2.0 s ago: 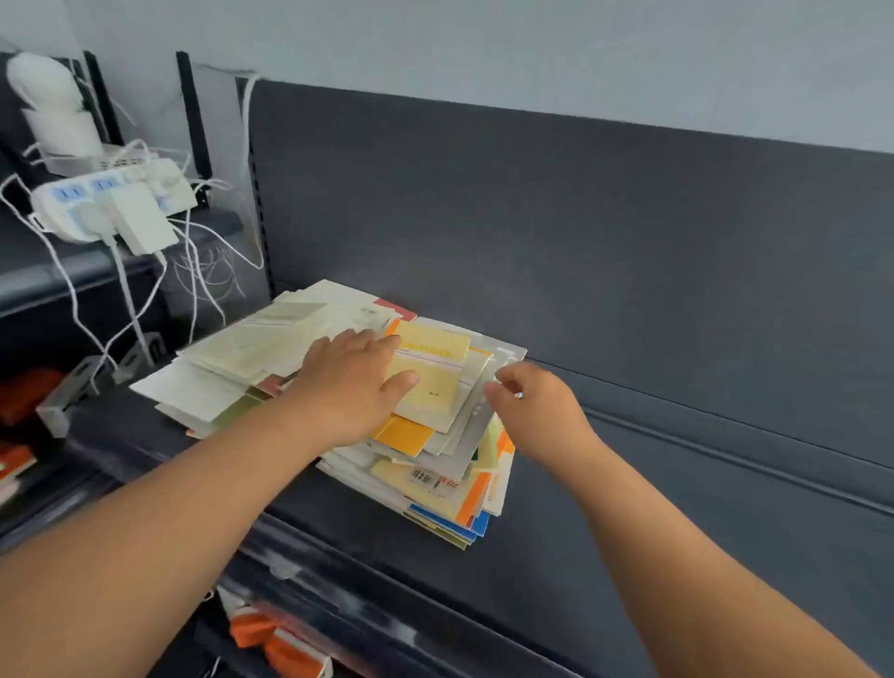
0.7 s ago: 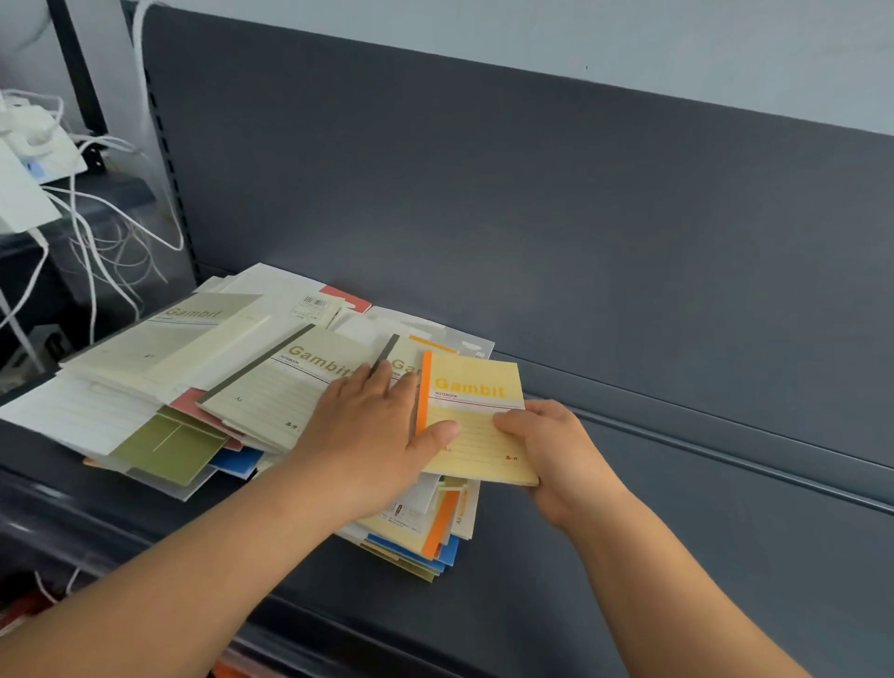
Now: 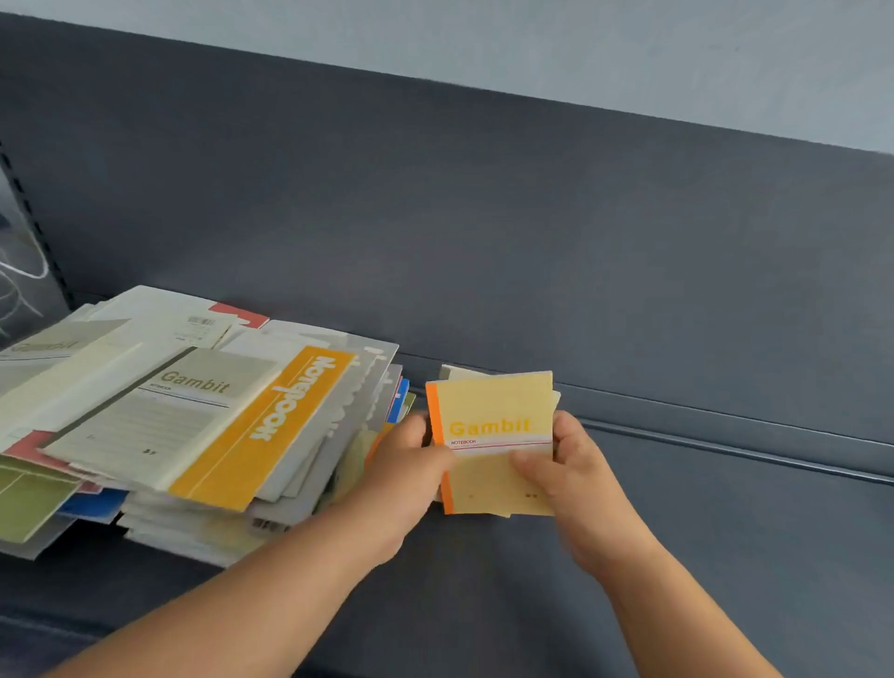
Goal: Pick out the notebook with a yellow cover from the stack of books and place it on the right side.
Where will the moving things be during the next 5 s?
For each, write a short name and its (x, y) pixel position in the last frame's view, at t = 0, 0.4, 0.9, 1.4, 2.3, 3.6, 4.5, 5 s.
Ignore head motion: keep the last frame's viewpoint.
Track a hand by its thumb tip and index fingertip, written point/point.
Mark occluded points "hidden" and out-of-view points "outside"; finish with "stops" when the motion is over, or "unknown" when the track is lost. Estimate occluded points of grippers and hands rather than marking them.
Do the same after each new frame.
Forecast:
small yellow Gambit notebooks: (493, 443) (520, 452) (526, 477) (539, 489) (539, 489) (539, 489) hidden hidden
grey-beige Gambit notebook: (165, 415) (165, 415) (165, 415) (165, 415) (294, 433) (517, 423) (529, 480) (529, 480)
white notebook with yellow-orange band: (258, 422) (258, 422) (258, 422) (258, 422) (377, 431) (708, 487) (707, 497) (707, 497)
left hand: (452, 445)/(471, 425) (483, 452)/(494, 442) (492, 465)/(492, 435) (325, 388)/(322, 337) (316, 437)/(278, 382) (492, 390)/(496, 372) (490, 415)/(470, 364) (184, 357)/(187, 309)
right hand: (515, 456)/(508, 425) (545, 486)/(536, 449) (550, 480)/(564, 437) (384, 416)/(397, 367) (369, 396)/(428, 378) (766, 486)/(753, 467) (596, 444)/(597, 405) (295, 382)/(322, 344)

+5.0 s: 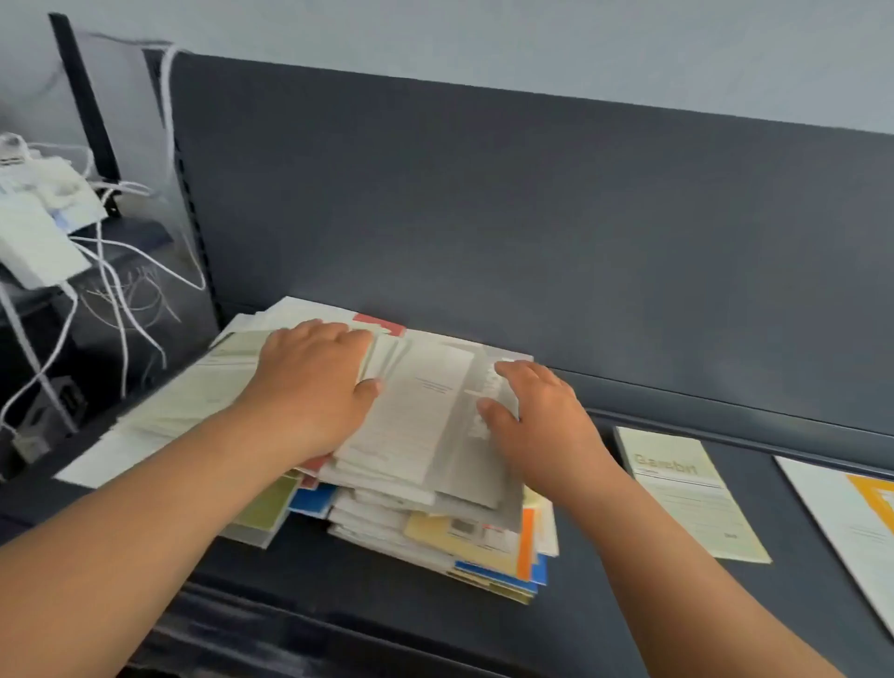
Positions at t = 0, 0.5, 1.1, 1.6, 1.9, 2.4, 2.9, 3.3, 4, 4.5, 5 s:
grey-beige Gambit notebook: (203, 380) (245, 374) (219, 373) (146, 291) (180, 301) (216, 242) (440, 333) (639, 424) (638, 483) stops
large white notebook with red band: (332, 319) (332, 319) (297, 371) (245, 257) (253, 267) (407, 313) (392, 447) stops
small white notebook with yellow-orange band: (323, 368) (323, 368) (297, 347) (262, 252) (285, 261) (437, 312) (442, 424) (442, 424) (442, 424) (476, 370) (378, 309)
left hand: (384, 365)/(374, 320) (241, 342)/(247, 348) (222, 352)/(206, 333) (160, 273)/(142, 248) (184, 277)/(201, 274) (208, 238)/(213, 228) (409, 338)/(432, 321) (486, 366)/(472, 323) (442, 433)/(423, 376) (410, 417)/(415, 322) (350, 283)/(365, 300)
right hand: (483, 391)/(493, 355) (309, 372)/(343, 343) (273, 363)/(304, 338) (312, 302)/(356, 286) (324, 307)/(327, 295) (488, 350)/(485, 340) (557, 356)/(549, 391) (693, 432)/(670, 402) (497, 409)/(525, 398) (546, 392)/(540, 363) (448, 312)/(437, 320)

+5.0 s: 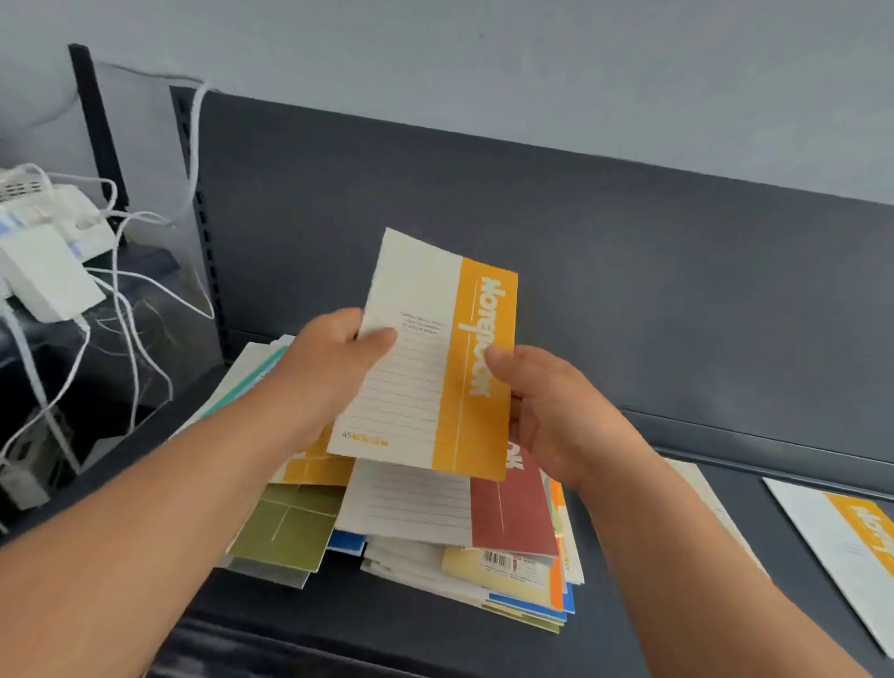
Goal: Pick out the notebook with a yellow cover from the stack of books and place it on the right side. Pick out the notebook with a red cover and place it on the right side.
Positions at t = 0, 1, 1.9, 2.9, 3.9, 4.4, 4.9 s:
large white notebook with red band: (454, 506) (454, 506) (454, 506) (516, 476) (532, 473) (565, 483) (679, 457)
small white notebook with yellow-orange band: (430, 356) (408, 431) (431, 437) (548, 467) (541, 476) (560, 480) (667, 454)
small blue Gambit notebook: (244, 382) (326, 327) (665, 493) (672, 489) stops
large white notebook with grey band: hidden hidden hidden hidden hidden (482, 405) (565, 374)
left hand: (390, 325)/(402, 340) (296, 338)/(296, 328) (413, 436)/(388, 383) (457, 459)/(434, 413) (465, 442)/(458, 415) (455, 436)/(460, 399) (583, 440)/(590, 446)
right hand: (484, 353)/(469, 359) (467, 387)/(475, 374) (720, 519)/(710, 499) (572, 471)/(583, 464) (574, 493)/(577, 473) (578, 477)/(587, 465) (675, 443)/(676, 420)

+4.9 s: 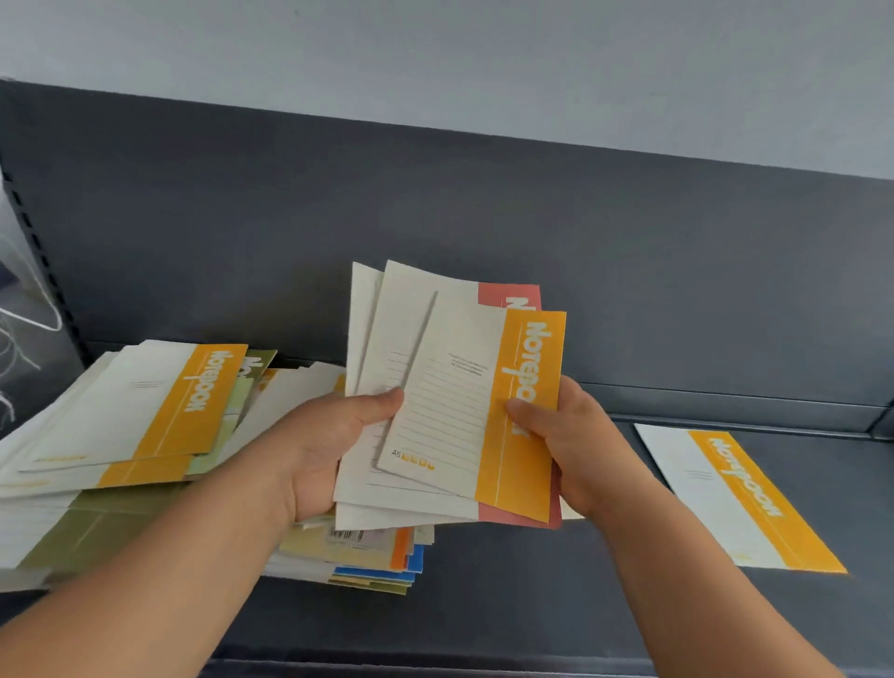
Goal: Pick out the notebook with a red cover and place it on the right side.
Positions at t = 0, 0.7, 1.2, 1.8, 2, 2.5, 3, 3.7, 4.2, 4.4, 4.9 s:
large white notebook with red band: (450, 398) (527, 374) (722, 416) outside outside outside outside outside stops
small white notebook with yellow-orange band: (475, 403) (721, 440) outside outside outside outside hidden hidden hidden hidden hidden
small white notebooks with grey bands: hidden hidden hidden (860, 392) outside outside (881, 451) (884, 496) (748, 498) (751, 506) (765, 502)
large white notebook with grey band: (362, 335) (420, 315) (608, 365) (833, 417) (875, 431) (872, 434) (834, 402) (801, 439) (660, 442) (675, 434) (649, 447)
left hand: (407, 401)/(427, 408) (489, 388)/(496, 381) (710, 434)/(695, 428) outside outside outside outside outside/(893, 493) (756, 523)/(735, 496) (721, 487)/(740, 483) (681, 457)/(683, 445)
right hand: (504, 395)/(510, 374) (761, 433)/(749, 433) (795, 480)/(805, 490) outside outside outside outside outside (805, 482)/(790, 471) (805, 494)/(778, 474) (814, 484)/(810, 485)

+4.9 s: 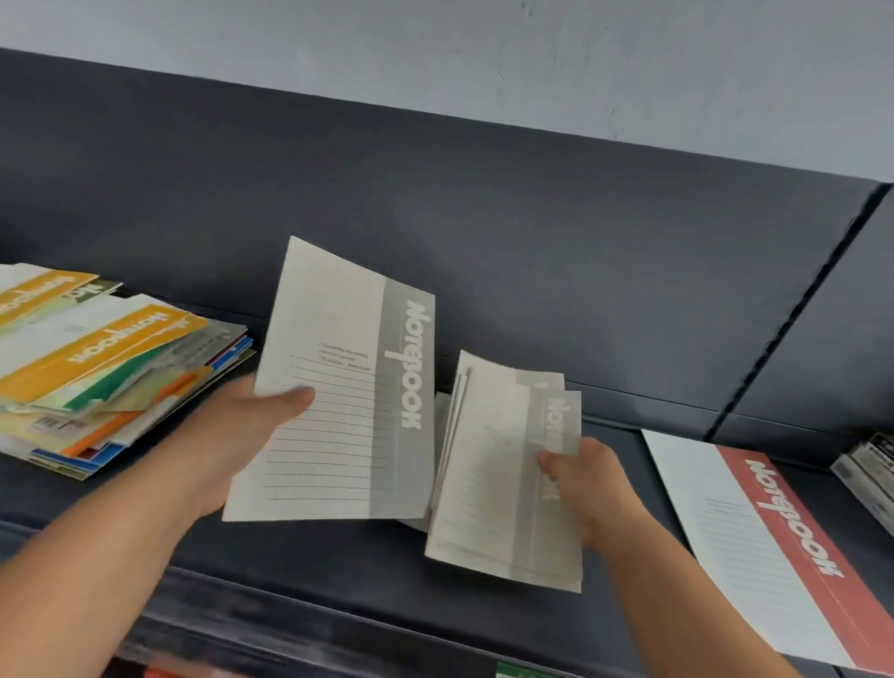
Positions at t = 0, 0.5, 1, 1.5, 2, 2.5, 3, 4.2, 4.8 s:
large white notebook with grey band: (342, 391) (504, 420) (737, 504) (758, 524) stops
pair of white notebooks with yellow-orange bands: (87, 347) (87, 347) (87, 347) (87, 347) (87, 347) (87, 347) (89, 351) (109, 330) (147, 320)
small green Gambit notebooks: (101, 387) (101, 387) hidden hidden hidden hidden hidden (83, 411) (135, 431)
bunch of grey-banded white notebooks: hidden hidden hidden hidden hidden hidden hidden (40, 394) (67, 349)
left hand: (314, 393)/(327, 383) (488, 414)/(500, 408) (606, 512)/(572, 454) (558, 490)/(529, 435) (204, 419)/(197, 345) outside outside (47, 299)/(79, 277) (77, 303)/(134, 325)
right hand: (541, 461)/(540, 462) (591, 421)/(563, 427) (835, 529)/(815, 513) (718, 485)/(724, 450) (307, 395)/(331, 357) outside/(47, 330) (62, 338)/(149, 325) (152, 342)/(169, 342) (221, 336)/(234, 327)

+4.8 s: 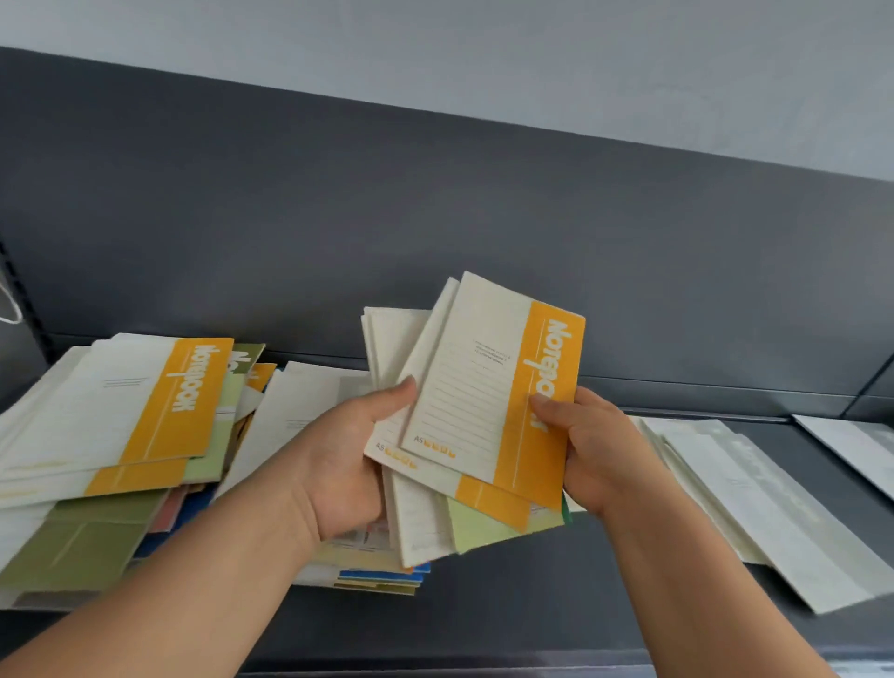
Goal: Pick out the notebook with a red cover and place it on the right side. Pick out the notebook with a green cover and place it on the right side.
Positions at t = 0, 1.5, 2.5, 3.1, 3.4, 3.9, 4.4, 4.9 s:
pair of white notebooks with yellow-orange bands: (489, 398) (824, 497) outside stops
small green Gambit notebooks: (496, 527) (715, 458) (783, 433) (796, 442) (776, 433) (778, 406) (729, 393) (583, 436)
bunch of grey-banded white notebooks: (408, 447) (690, 413) (781, 378) (767, 388) (754, 388) (757, 381) (685, 412) (527, 426)
left hand: (428, 393)/(460, 405) (714, 465)/(692, 436) (769, 454)/(761, 409) (776, 461)/(758, 420) (764, 455)/(751, 419) (756, 432)/(756, 404) (671, 446)/(678, 417) (517, 476)/(510, 447)
right hand: (525, 401)/(521, 388) (826, 486)/(805, 477) (796, 436)/(781, 414) (807, 437)/(800, 423) (790, 421)/(786, 400) (787, 481)/(749, 382) (752, 444)/(712, 407) (624, 446)/(599, 422)

